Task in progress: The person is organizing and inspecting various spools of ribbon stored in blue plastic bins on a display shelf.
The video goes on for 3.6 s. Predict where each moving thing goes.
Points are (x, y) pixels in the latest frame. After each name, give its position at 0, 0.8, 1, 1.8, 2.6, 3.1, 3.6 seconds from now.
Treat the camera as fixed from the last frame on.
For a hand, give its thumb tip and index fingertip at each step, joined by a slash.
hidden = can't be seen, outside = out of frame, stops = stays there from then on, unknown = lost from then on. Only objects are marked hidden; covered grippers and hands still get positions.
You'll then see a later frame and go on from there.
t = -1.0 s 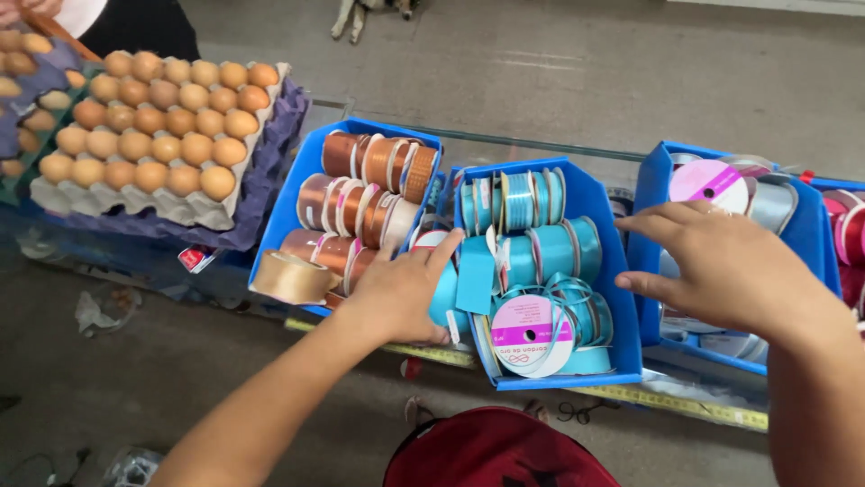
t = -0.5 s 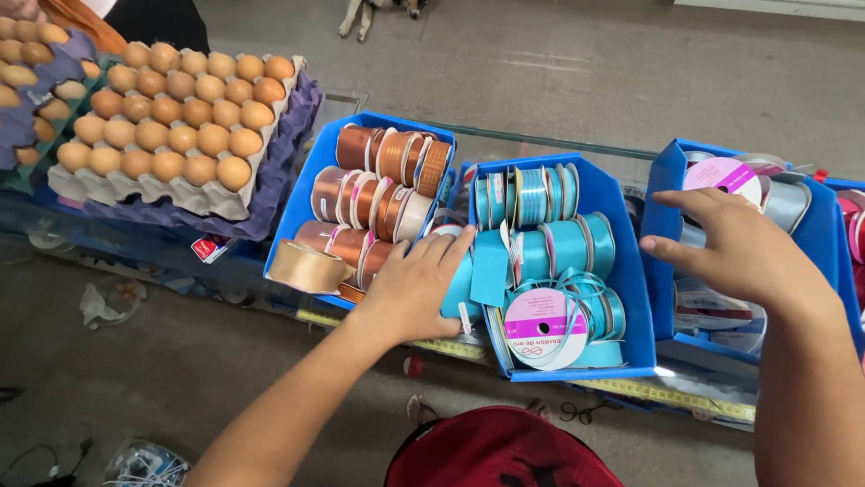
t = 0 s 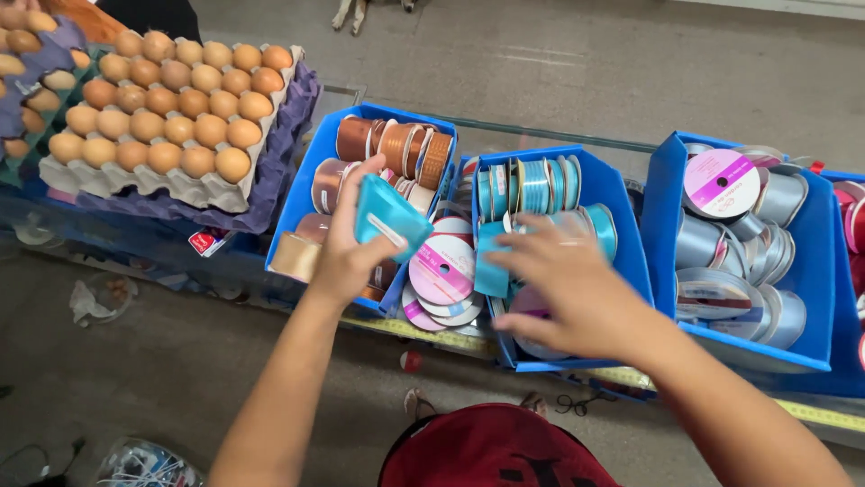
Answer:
wide turquoise ribbon roll: (391, 219) (400, 302) (406, 308) (401, 323) (323, 323) (474, 298) (469, 241)
narrow teal ribbon spool with pink label: (442, 268) (533, 175) (610, 165) (591, 180) stops
teal ribbon spool with white and blue label: hidden (447, 296) (447, 296) (447, 296) (426, 288) (573, 229) (710, 196)
left hand: (402, 242)/(385, 161) (408, 323)/(395, 262) (407, 324)/(404, 261) (402, 341)/(399, 281) (322, 345)/(332, 277) (461, 321)/(469, 260) (446, 303)/(486, 268)
right hand: (496, 323)/(484, 253) (532, 208)/(524, 140) (618, 179)/(613, 125) (592, 202)/(579, 151) (452, 317)/(417, 256) (574, 281)/(575, 183) (675, 255)/(711, 162)

